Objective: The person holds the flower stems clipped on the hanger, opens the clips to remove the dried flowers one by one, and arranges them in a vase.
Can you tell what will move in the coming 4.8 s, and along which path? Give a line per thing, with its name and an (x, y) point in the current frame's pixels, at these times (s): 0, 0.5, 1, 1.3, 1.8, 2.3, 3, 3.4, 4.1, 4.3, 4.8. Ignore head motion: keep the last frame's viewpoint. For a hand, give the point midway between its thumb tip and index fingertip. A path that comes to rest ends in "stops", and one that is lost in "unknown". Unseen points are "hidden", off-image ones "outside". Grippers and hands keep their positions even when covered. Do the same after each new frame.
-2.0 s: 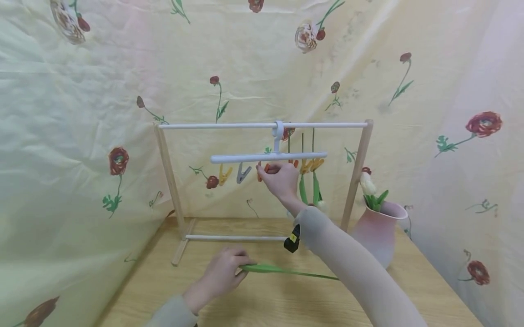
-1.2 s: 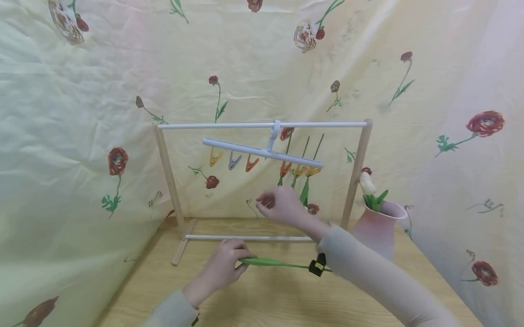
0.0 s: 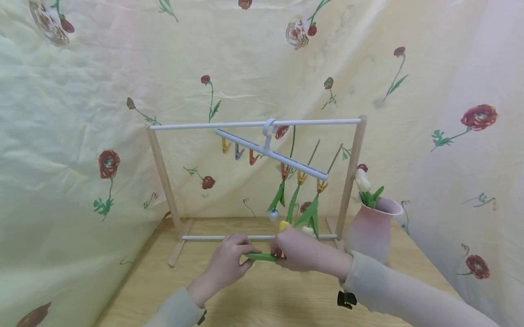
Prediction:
cream tulip: (273, 258) (276, 256) (281, 246) (297, 225) (342, 168) (377, 150) (389, 162) (391, 160) (380, 182) (378, 188) (377, 191)
left hand: (266, 257) (267, 258) (266, 251) (267, 246) (272, 234) (274, 224) (281, 209) (284, 198) (288, 196) (289, 196) (293, 198)
right hand: (284, 262) (285, 258) (294, 249) (309, 228) (352, 173) (389, 152) (400, 161) (403, 158) (390, 182) (390, 187) (389, 192)

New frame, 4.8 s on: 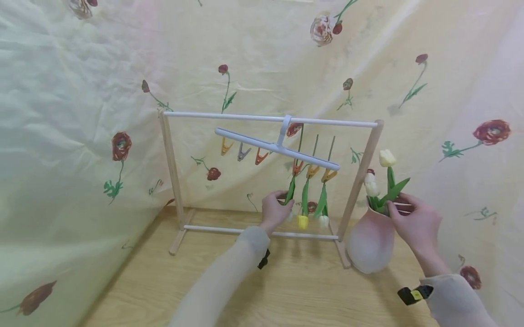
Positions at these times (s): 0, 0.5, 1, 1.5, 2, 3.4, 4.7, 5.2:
cream tulip: (390, 196) (399, 209) stops
pale blue tulip: (294, 179) (295, 181) (298, 181) (299, 182) (298, 184) (283, 212) (269, 243) (273, 240)
left hand: (301, 197) (301, 198) (303, 199) (306, 200) (307, 202) (280, 228) (254, 244) (264, 238)
right hand: (400, 198) (406, 188) (359, 180) (317, 182) (310, 170) (306, 169) (282, 237) (286, 245)

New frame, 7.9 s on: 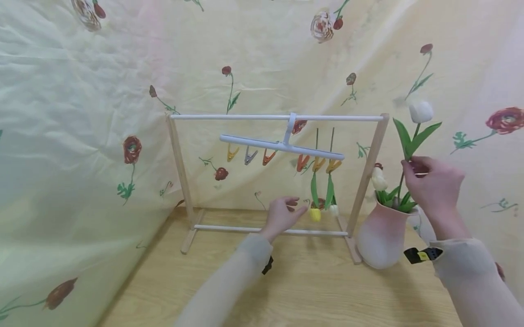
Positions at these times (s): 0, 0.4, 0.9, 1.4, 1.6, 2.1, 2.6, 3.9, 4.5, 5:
pale blue tulip: (408, 158) (401, 177) (398, 186) (393, 199) stops
yellow tulip: (314, 175) (314, 175) (314, 175) (313, 174) (315, 173) (314, 175) (315, 176) (316, 183) (309, 209) (293, 235)
left hand: (313, 203) (315, 192) (318, 192) (325, 195) (325, 195) (324, 197) (327, 199) (328, 206) (306, 230) (279, 238)
right hand: (415, 159) (409, 179) (404, 190) (410, 191) (419, 186) (390, 174) (349, 175) (332, 165) stops

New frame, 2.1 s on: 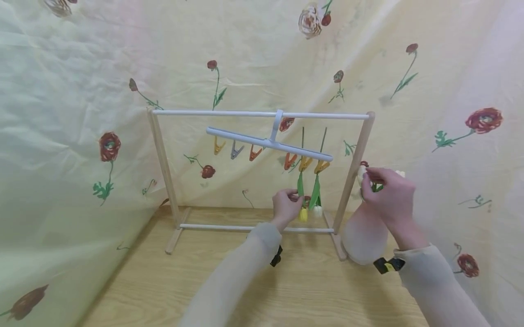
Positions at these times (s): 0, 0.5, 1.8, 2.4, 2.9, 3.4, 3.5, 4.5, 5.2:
yellow tulip: (300, 175) (302, 176) (305, 181) (297, 207) (279, 234) (279, 239) stops
left hand: (311, 195) (314, 197) (316, 204) (293, 229) (267, 237) (263, 237) (263, 237) (272, 240) (276, 240)
right hand: (376, 172) (335, 173) (319, 163) (319, 164) (317, 165) (321, 168) (322, 168) (286, 246) (290, 244)

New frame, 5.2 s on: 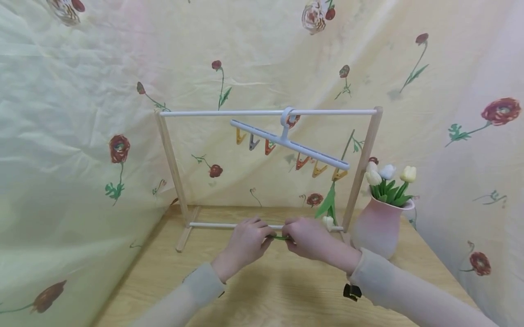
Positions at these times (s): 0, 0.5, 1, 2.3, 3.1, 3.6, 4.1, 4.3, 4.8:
yellow tulip: (285, 238) (299, 228) (321, 192) (392, 146) (405, 151) (427, 148) (461, 142) (449, 144) (408, 167)
white tulip: (333, 184) (333, 184) (333, 184) (333, 184) (333, 184) (333, 184) (326, 175) (329, 176) (333, 179)
left hand: (282, 238) (280, 231) (284, 230) (302, 227) (326, 200) (340, 193) (349, 196) stops
right hand: (297, 242) (307, 230) (328, 196) (403, 140) (415, 145) (437, 140) (474, 131) (460, 135) (417, 165)

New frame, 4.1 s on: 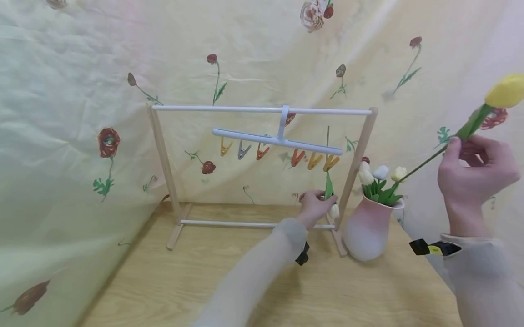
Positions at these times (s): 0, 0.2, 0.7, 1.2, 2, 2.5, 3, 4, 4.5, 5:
yellow tulip: (453, 144) (441, 145) (400, 168) (384, 187) (385, 196) stops
white tulip: (328, 174) (332, 175) (336, 178) (328, 177) (333, 178) (331, 178) (322, 193) (298, 234) (288, 236) (292, 232)
pale blue hanger with colored clips: (278, 142) (278, 142) (278, 142) (278, 142) (279, 141) (280, 141) (284, 142) (283, 141) (297, 141) (297, 141)
left hand: (343, 196) (345, 196) (343, 197) (337, 200) (336, 202) (333, 202) (315, 209) (276, 233) (260, 240) (260, 237)
right hand: (467, 133) (452, 138) (410, 166) (387, 167) (339, 170) (336, 169) (339, 169) (338, 175) (335, 186) (293, 226)

